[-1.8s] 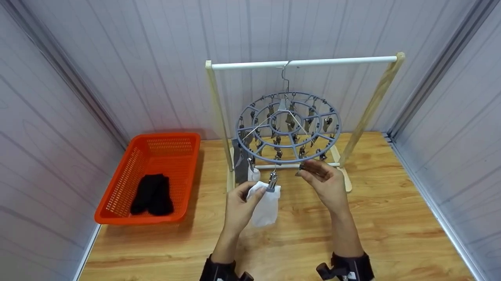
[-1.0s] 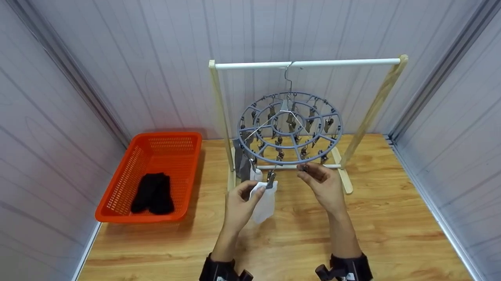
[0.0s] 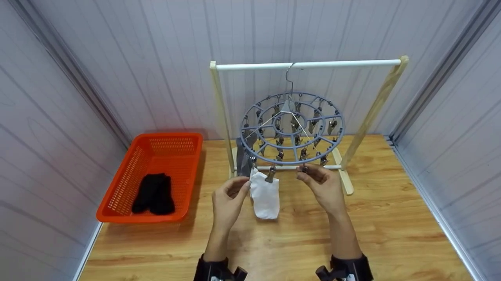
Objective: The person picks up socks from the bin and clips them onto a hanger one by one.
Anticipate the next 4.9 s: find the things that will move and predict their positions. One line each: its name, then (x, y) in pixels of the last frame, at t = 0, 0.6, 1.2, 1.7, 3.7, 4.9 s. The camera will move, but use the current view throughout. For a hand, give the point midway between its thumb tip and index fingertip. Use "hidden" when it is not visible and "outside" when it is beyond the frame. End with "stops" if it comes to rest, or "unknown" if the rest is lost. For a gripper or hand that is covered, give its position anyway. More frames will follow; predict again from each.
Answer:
white sock: (265, 196) (277, 190) stops
black sock: (146, 193) (146, 193) (146, 193) (146, 193) (152, 187) (154, 178)
left hand: (247, 179) (228, 173) (197, 165) (184, 162) (149, 178) (149, 161)

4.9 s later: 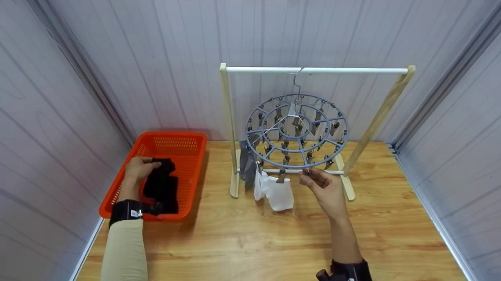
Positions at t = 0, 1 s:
black sock: (157, 176) (179, 154)
left hand: (153, 159) (172, 141)

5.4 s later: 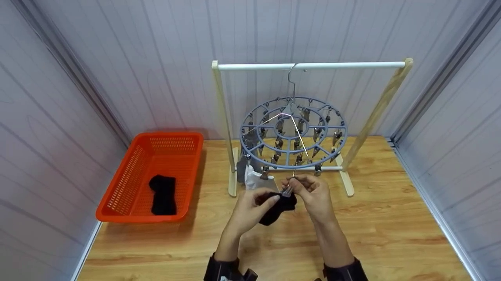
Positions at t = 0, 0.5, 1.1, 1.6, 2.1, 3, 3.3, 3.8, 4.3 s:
left hand: (277, 195) (279, 194) (278, 192) (279, 190) (279, 189) (277, 189) (275, 188) (272, 187) (272, 186)
right hand: (287, 179) (286, 180) (285, 180) (285, 180) (284, 180) (286, 177) (299, 172) (325, 166) (320, 165)

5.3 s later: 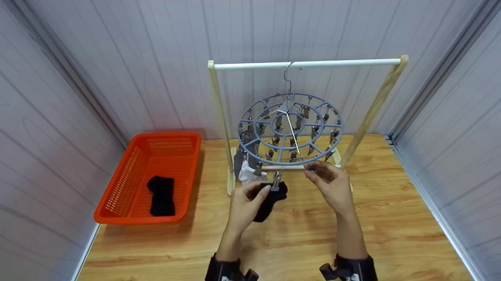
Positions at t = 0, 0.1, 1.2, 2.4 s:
black sock: (269, 201) (269, 201) (285, 184) (285, 184)
left hand: (268, 184) (268, 184) (246, 179) (231, 172)

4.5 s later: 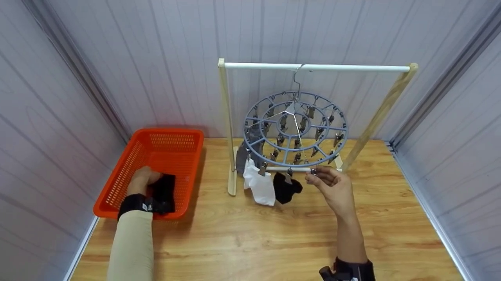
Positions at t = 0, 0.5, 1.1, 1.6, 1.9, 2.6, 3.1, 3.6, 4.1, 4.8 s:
black sock: (164, 192) (165, 192) (169, 190) (168, 192) (166, 192) (160, 171) (174, 162) (203, 177) (238, 197) (257, 199)
left hand: (156, 178) (158, 175) (166, 172) (166, 175) (163, 174) (149, 155) (159, 147) (189, 164) (225, 183) (246, 186)

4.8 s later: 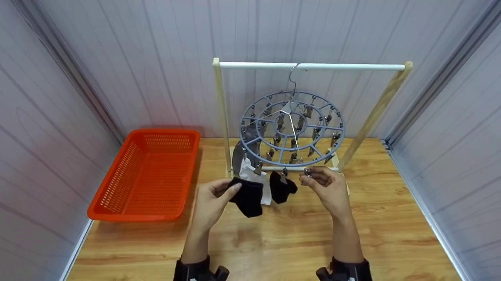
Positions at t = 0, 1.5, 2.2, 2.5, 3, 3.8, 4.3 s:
black sock: (248, 197) (273, 205) (278, 208) (279, 208) (279, 207) stops
left hand: (238, 183) (268, 191) (274, 193) (276, 193) (275, 192) stops
right hand: (303, 173) (292, 179) (286, 180) (286, 181) (286, 179) (284, 181) (281, 182)

